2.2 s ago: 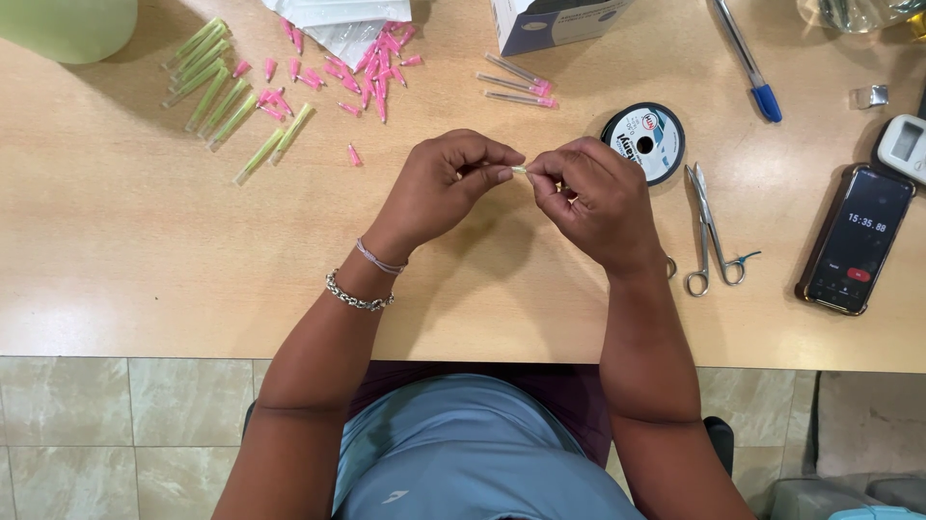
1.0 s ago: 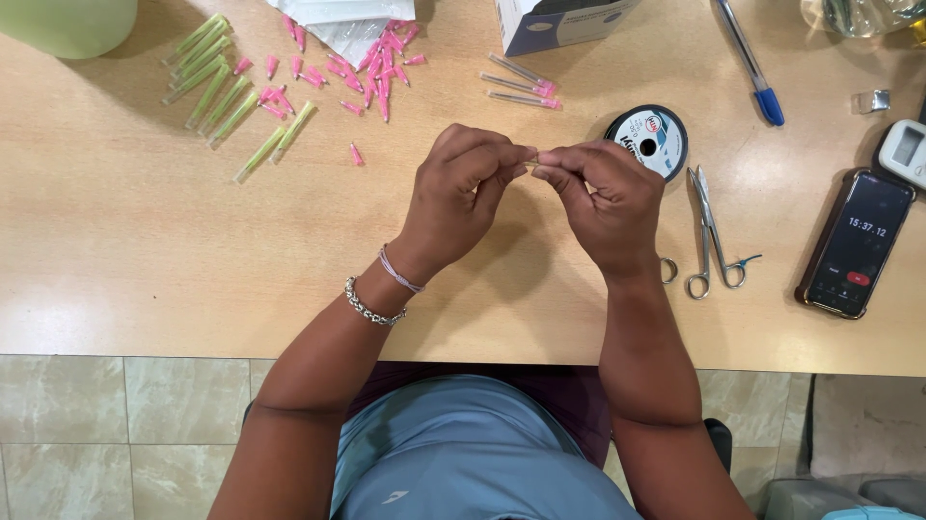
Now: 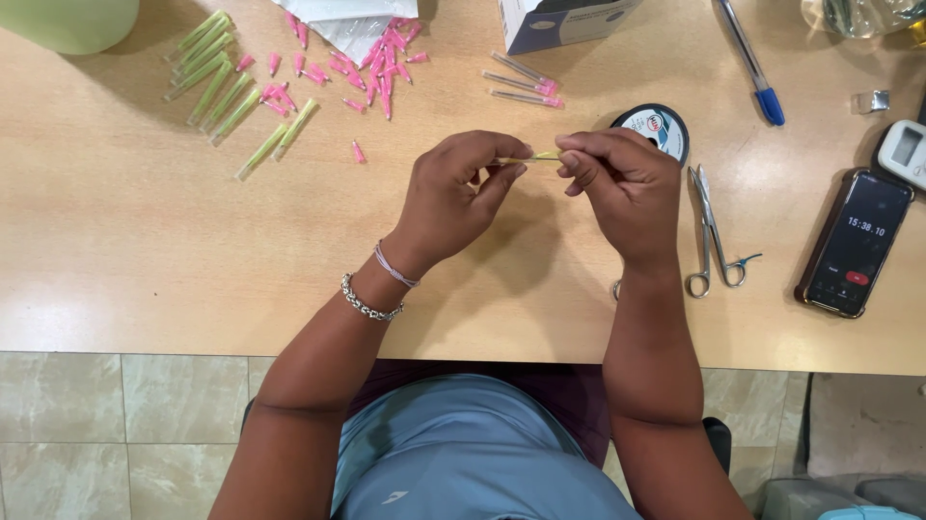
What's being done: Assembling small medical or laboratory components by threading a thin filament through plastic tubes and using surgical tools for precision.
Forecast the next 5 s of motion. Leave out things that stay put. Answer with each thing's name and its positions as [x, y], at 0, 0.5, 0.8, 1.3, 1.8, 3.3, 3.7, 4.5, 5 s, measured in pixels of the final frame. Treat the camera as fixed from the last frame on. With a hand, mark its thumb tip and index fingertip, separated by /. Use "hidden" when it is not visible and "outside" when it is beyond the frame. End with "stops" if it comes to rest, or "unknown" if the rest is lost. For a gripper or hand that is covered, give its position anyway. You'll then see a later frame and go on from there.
clear tube with yellow-green filament: [524, 159] [516, 172] [528, 184] [524, 182] [527, 179] [526, 174] [531, 172] [494, 141] hidden
left hand: [522, 163]/[529, 150] [522, 176]/[526, 174] [526, 188]/[526, 191] [519, 186]/[522, 185] [530, 182]/[536, 180] [521, 176]/[526, 175] [524, 171]/[541, 159] [491, 141]/[498, 132] [298, 142]/[283, 133]
right hand: [567, 154]/[568, 139] [521, 201]/[544, 137] [521, 196]/[527, 171] [530, 187]/[534, 177] [527, 181]/[528, 181] [532, 169]/[536, 176] [545, 165]/[550, 166] [533, 165]/[535, 138] [551, 148]/[540, 132]

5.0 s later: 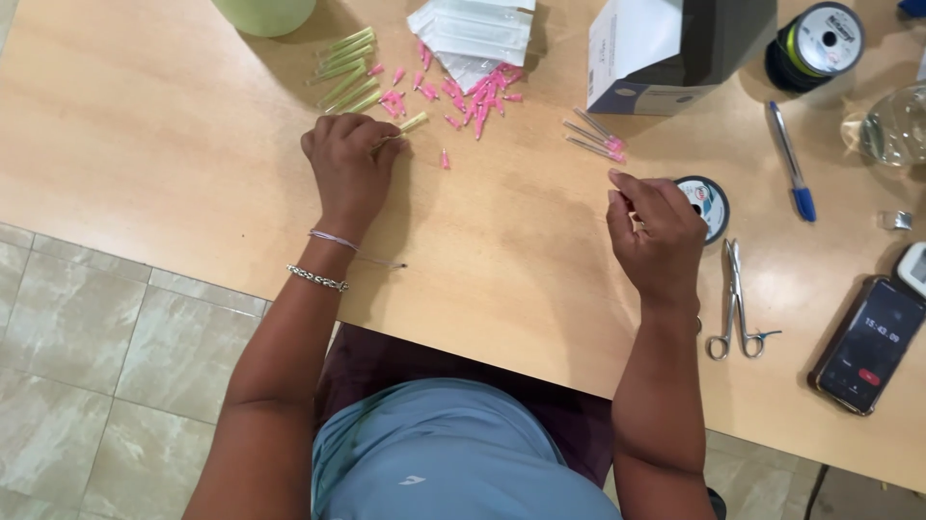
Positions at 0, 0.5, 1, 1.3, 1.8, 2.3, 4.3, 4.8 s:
needle with pink hub: [603, 153] [609, 153] [612, 186] [613, 206] [616, 239] [603, 239] stops
clear plastic needle cap: [587, 146] [597, 148] hidden hidden hidden hidden [523, 189] [523, 189]
black filament spool with white label: [697, 209] [697, 209] [697, 209] [697, 209] [697, 209] [695, 216] [595, 394] [615, 365]
left hand: [400, 145]/[393, 134] [420, 150]/[390, 121] [518, 220]/[509, 183] [549, 281]/[543, 285] [528, 207]/[558, 190] [545, 218]/[557, 188] unknown
right hand: [619, 189]/[614, 173] [620, 176]/[621, 159] [581, 212]/[582, 212] [575, 276]/[571, 259] [641, 262]/[641, 251] [663, 229]/[755, 201] [573, 378]/[546, 337] [610, 311]/[591, 313]

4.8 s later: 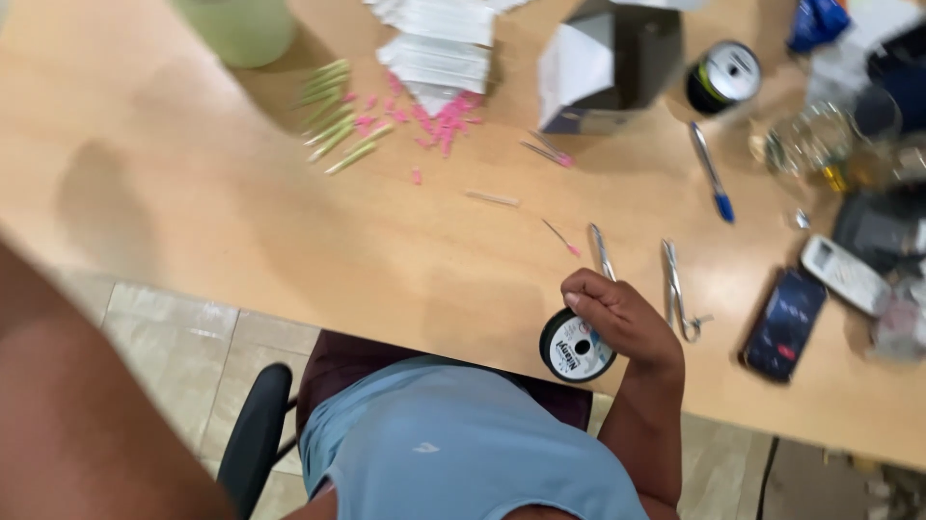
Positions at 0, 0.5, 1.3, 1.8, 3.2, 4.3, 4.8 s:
black filament spool with white label: [579, 347] [582, 324] [650, 207] stops
steel surgical scissors: [677, 290] [677, 290] [677, 290] [682, 273] [630, 250] [707, 295] [707, 295]
length of thin yellow-green filament: hidden hidden hidden hidden [591, 202] [566, 196] hidden
right hand: [572, 299]/[557, 301] [571, 278]/[570, 283] [671, 163]/[666, 177] [691, 268]/[702, 265] [626, 250]/[611, 273] [726, 412]/[735, 420] [711, 404]/[710, 411]

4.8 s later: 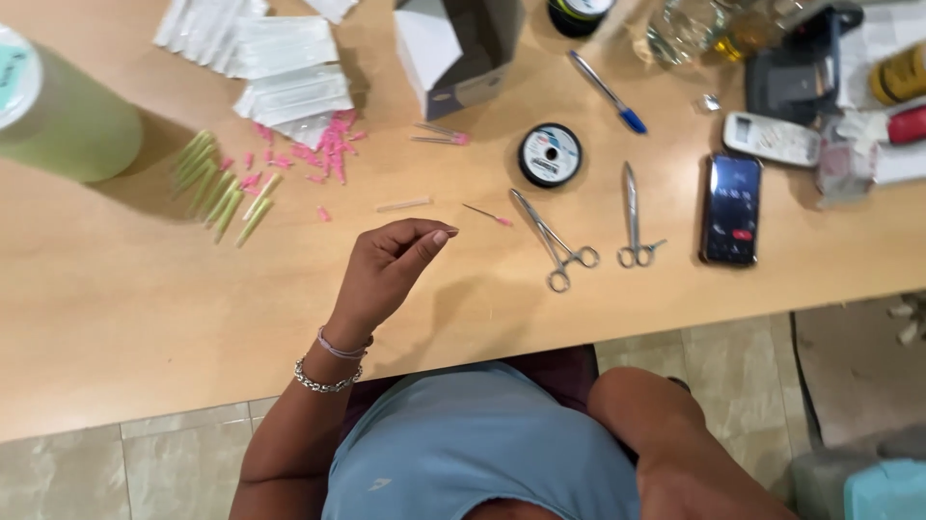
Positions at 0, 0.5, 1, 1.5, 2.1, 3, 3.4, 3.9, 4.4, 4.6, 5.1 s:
needle with pink hub: [489, 215] [489, 215] [489, 215] [489, 215] [484, 218] [473, 223] [478, 224] [483, 228] [450, 208] [445, 206] [465, 225]
length of thin yellow-green filament: hidden hidden hidden [544, 371] [579, 356] [527, 360] [513, 275] [508, 276] [503, 277] [499, 276] [494, 274]
left hand: [447, 232]/[456, 232] [482, 241]/[492, 242] [486, 258]/[497, 261] [517, 312]/[520, 315] [495, 217]/[497, 217] [465, 211]/[471, 183] [470, 213]/[476, 184] [477, 219]/[481, 190] [440, 201]/[430, 158] [434, 197]/[422, 156] [456, 214]/[435, 168]
right hand: [681, 317]/[683, 324] [653, 323]/[658, 339] [592, 367]/[630, 402] [520, 313]/[522, 308] [603, 276]/[614, 268] [513, 281]/[553, 279] [515, 279]/[555, 280] [510, 271]/[573, 244] [503, 278]/[539, 253] [504, 272]/[529, 266] [482, 271]/[533, 239]

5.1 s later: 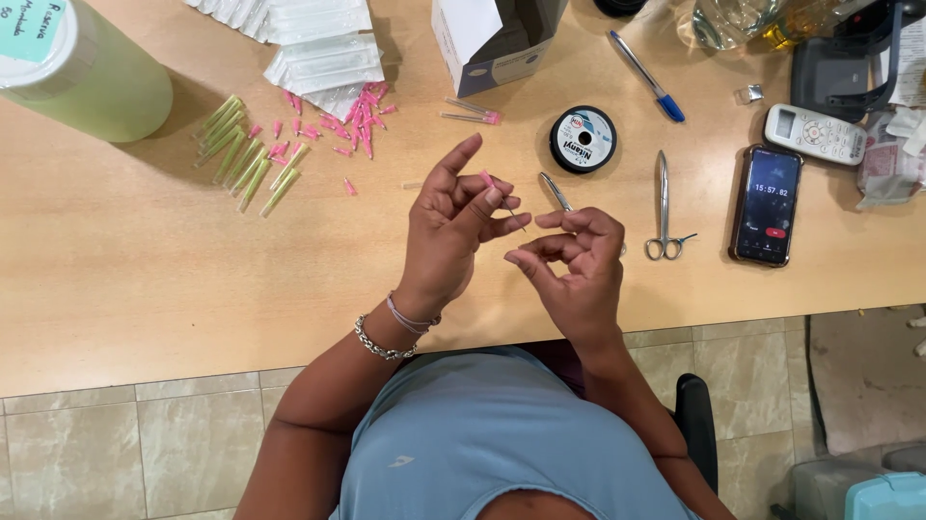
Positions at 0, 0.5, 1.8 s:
needle with pink hub: [502, 201] [505, 203] [514, 237]
left hand: [495, 189]/[475, 140] [499, 192]/[480, 142] [514, 230]/[519, 209]
right hand: [518, 249]/[574, 219] [531, 252]/[569, 236] [559, 202]/[552, 190]

